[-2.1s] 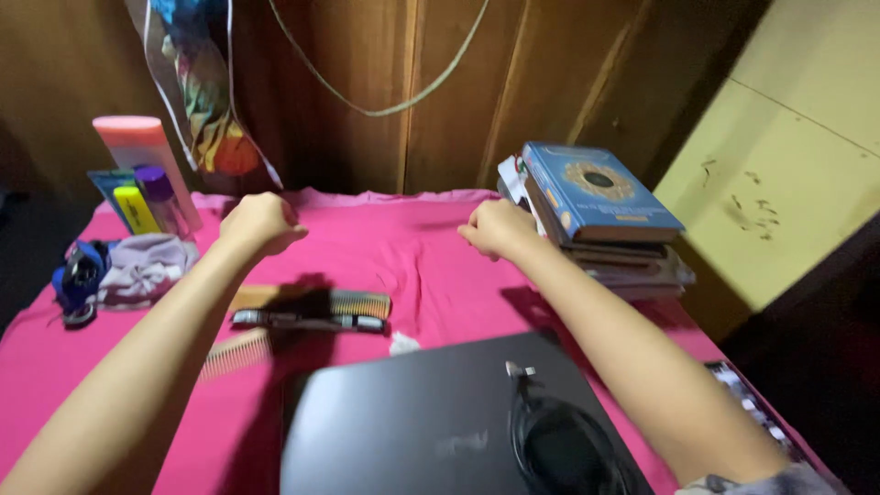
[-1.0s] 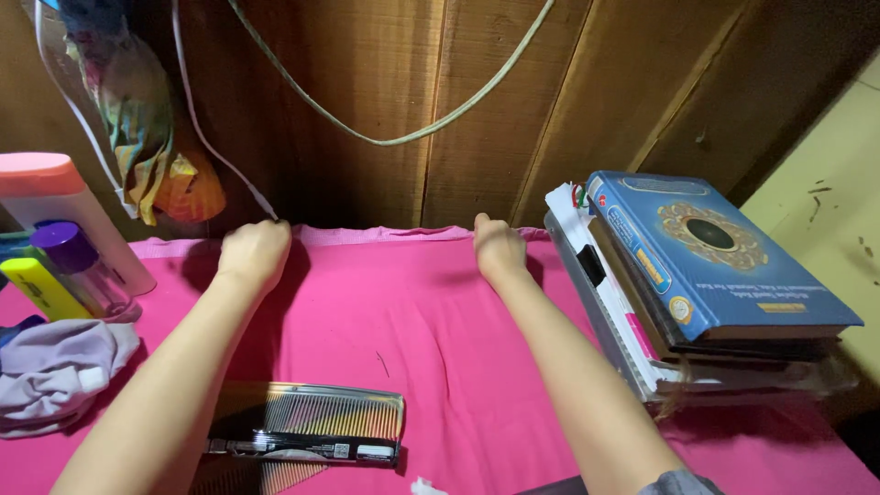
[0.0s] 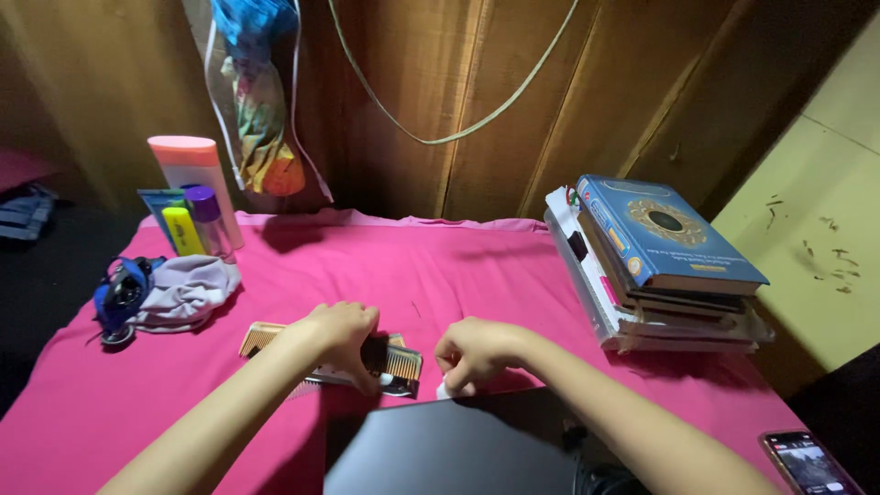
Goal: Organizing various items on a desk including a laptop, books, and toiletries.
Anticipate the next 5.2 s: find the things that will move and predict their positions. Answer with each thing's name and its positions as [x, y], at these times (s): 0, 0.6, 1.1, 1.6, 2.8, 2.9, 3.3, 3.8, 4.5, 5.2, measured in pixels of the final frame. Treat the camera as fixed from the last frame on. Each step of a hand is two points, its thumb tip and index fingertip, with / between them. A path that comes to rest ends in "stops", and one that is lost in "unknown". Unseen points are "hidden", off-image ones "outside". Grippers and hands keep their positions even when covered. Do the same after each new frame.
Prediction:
crumpled white tissue: [444, 391] [446, 389] [443, 376] [455, 303] [379, 272] [420, 228] [363, 236] [374, 215] [371, 290] [411, 236]
bunch of combs and Chocolatos stick: [333, 362] [280, 398] [299, 389] stops
left hand: [365, 394]/[364, 333] [404, 405]/[386, 342] [431, 437]/[385, 412] [425, 425]/[406, 403] [317, 256]/[322, 259] [316, 258]/[321, 259] [300, 255]/[309, 250] [293, 251]/[299, 243] [302, 253]/[307, 247] [309, 261]/[314, 258]
right hand: [452, 395]/[465, 385] [445, 392]/[459, 381] [449, 385]/[449, 369] [459, 295]/[450, 281] [394, 284]/[376, 278] [432, 239]/[416, 233] [371, 243]/[367, 242] [370, 224]/[367, 218] [384, 302]/[371, 300] [419, 235]/[413, 241]

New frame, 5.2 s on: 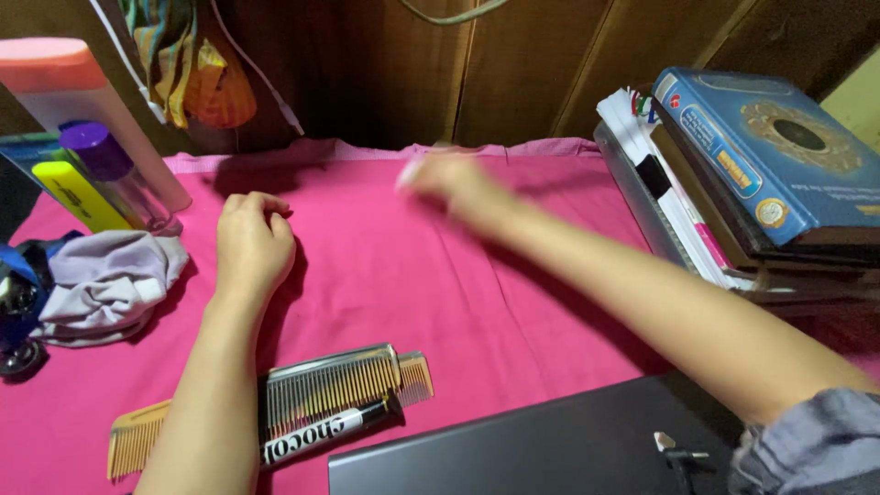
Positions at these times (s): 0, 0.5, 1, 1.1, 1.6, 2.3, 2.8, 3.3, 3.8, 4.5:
crumpled white tissue: [408, 176] [386, 172] [539, 118] [516, 138] [544, 256] [496, 263] stops
left hand: [276, 216]/[282, 211] [275, 216]/[281, 212] [276, 219]/[280, 213] [278, 219]/[282, 213] [274, 221]/[279, 216] [484, 380]/[496, 354] [475, 256]/[473, 253] [568, 316]/[572, 312] [499, 244]/[501, 254] [120, 179]/[115, 156]
right hand: [420, 176]/[412, 183] [385, 177]/[386, 180] [539, 125]/[539, 121] [521, 145]/[514, 137] [556, 255]/[543, 253] [549, 230]/[547, 220] [587, 217]/[584, 205] [619, 209]/[617, 196] [622, 206]/[614, 194] [576, 223]/[567, 214]

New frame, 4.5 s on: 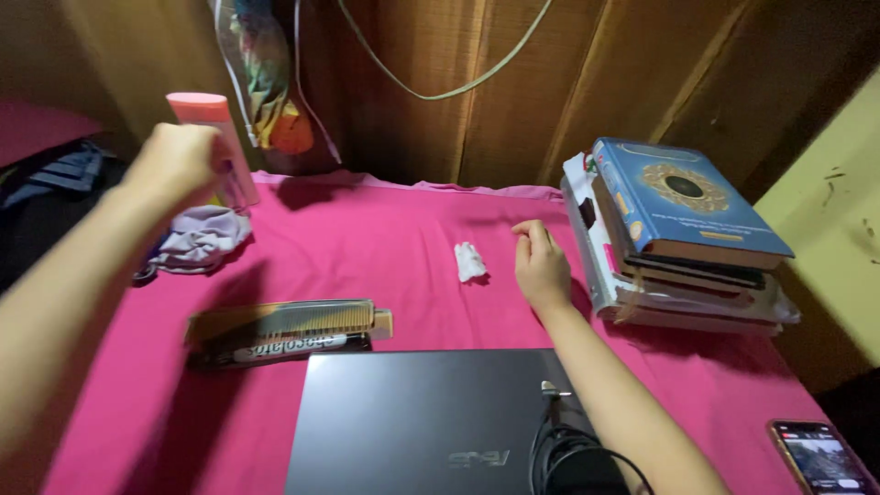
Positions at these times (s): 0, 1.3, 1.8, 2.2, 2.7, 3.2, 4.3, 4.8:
crumpled white tissue: [470, 261] [525, 284] [494, 261] [470, 243] [316, 213] hidden [324, 242] [341, 236]
left hand: [224, 172]/[224, 158] [519, 289]/[521, 276] [540, 238]/[541, 231] [462, 242]/[467, 244] [320, 204]/[306, 199] [330, 253]/[308, 240] [328, 245]/[314, 236] [455, 231]/[454, 229]
right hand: [526, 234]/[521, 228] [557, 223]/[552, 214] [556, 218]/[550, 210] [547, 223]/[542, 216] [540, 225]/[536, 219] [538, 230]/[533, 221] [529, 233]/[523, 230] [531, 232]/[524, 229]

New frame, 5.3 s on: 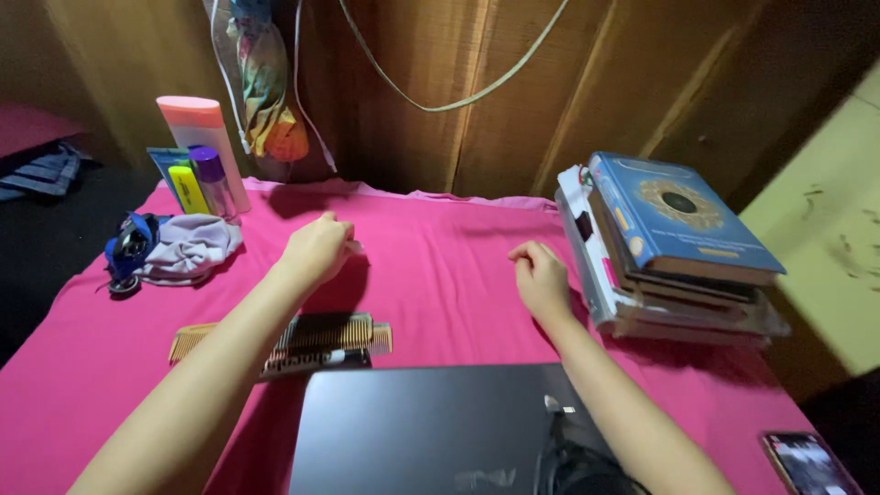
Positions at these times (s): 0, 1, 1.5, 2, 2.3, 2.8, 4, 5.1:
crumpled white tissue: [355, 247] [305, 305] stops
dark gray ASUS laptop: [447, 437] outside outside [477, 429] [451, 306] [453, 268] [452, 257] [462, 249]
black charger with coiled cable: [584, 465] [584, 465] [584, 465] [590, 430] [555, 320] [532, 290] [523, 274] [529, 257]
left hand: [358, 247]/[344, 240] [448, 370]/[411, 358] [429, 375]/[377, 374] [439, 307]/[401, 321] [428, 214]/[392, 224] [434, 196]/[406, 215] [439, 200]/[404, 202] [401, 189]/[384, 193]
right hand: [522, 256]/[515, 254] [492, 353]/[517, 362] [497, 356]/[513, 362] [497, 291]/[525, 311] [487, 217]/[493, 224] [479, 197]/[493, 208] [480, 198]/[500, 207] [489, 163]/[495, 175]

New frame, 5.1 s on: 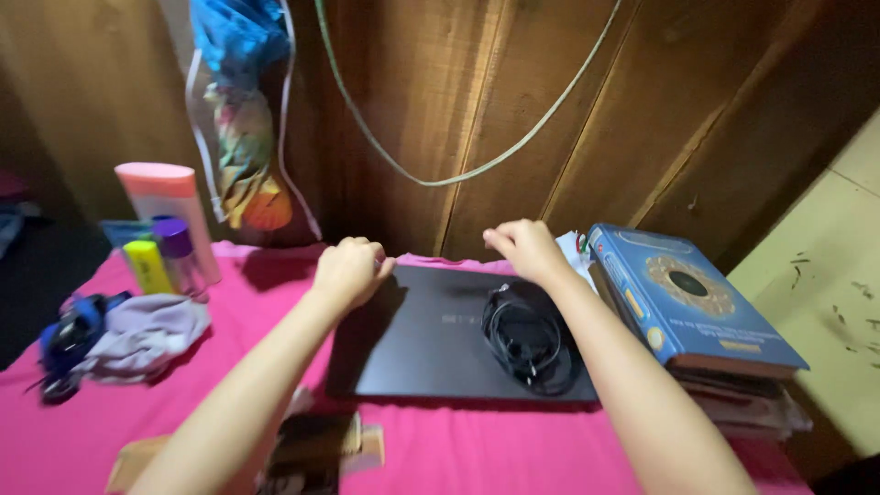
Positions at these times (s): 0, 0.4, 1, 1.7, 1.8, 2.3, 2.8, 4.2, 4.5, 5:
crumpled white tissue: [298, 401] [298, 401] [339, 371] [447, 318] [448, 319] [479, 377] [519, 452] [297, 346] [290, 350] [288, 349]
left hand: [394, 262]/[376, 265] [338, 354]/[321, 352] [346, 366]/[339, 361] [446, 311]/[434, 314] [446, 317]/[432, 318] [519, 461]/[499, 443] [291, 336]/[284, 341] [265, 349]/[266, 349] stops
right hand: [485, 236]/[491, 247] [448, 298]/[454, 313] [536, 279]/[536, 282] [527, 292]/[518, 286] [526, 286]/[517, 282] [445, 278]/[431, 277] [459, 431]/[466, 392] [310, 351]/[296, 341] [299, 351]/[288, 343] [280, 356]/[278, 347]

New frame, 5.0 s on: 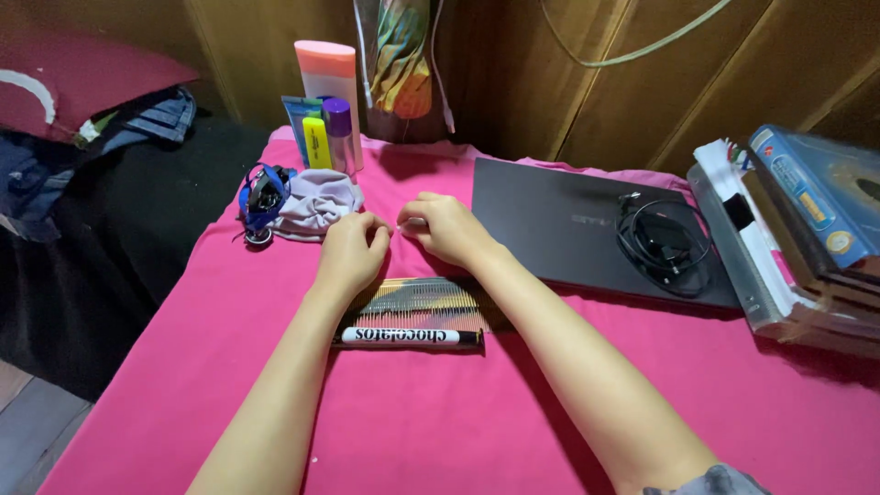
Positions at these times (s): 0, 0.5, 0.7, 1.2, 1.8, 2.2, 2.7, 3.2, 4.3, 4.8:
crumpled white tissue: [411, 224] [399, 223] [419, 193] [423, 219] [358, 268] [412, 176] [443, 157] [405, 211] [439, 158] [434, 175]
left hand: [384, 229]/[382, 229] [385, 233]/[381, 231] [380, 243]/[369, 242] [332, 243]/[328, 237] [314, 257]/[308, 242] [326, 229]/[325, 229] [406, 255]/[376, 226] [402, 242]/[376, 224] stops
right hand: [402, 231]/[400, 222] [420, 227]/[404, 222] [431, 200]/[418, 194] [424, 224]/[422, 212] [372, 262]/[366, 249] [414, 176]/[413, 169] [439, 161]/[434, 160] [435, 204]/[421, 199] [447, 164]/[443, 165] [447, 195]/[441, 192]

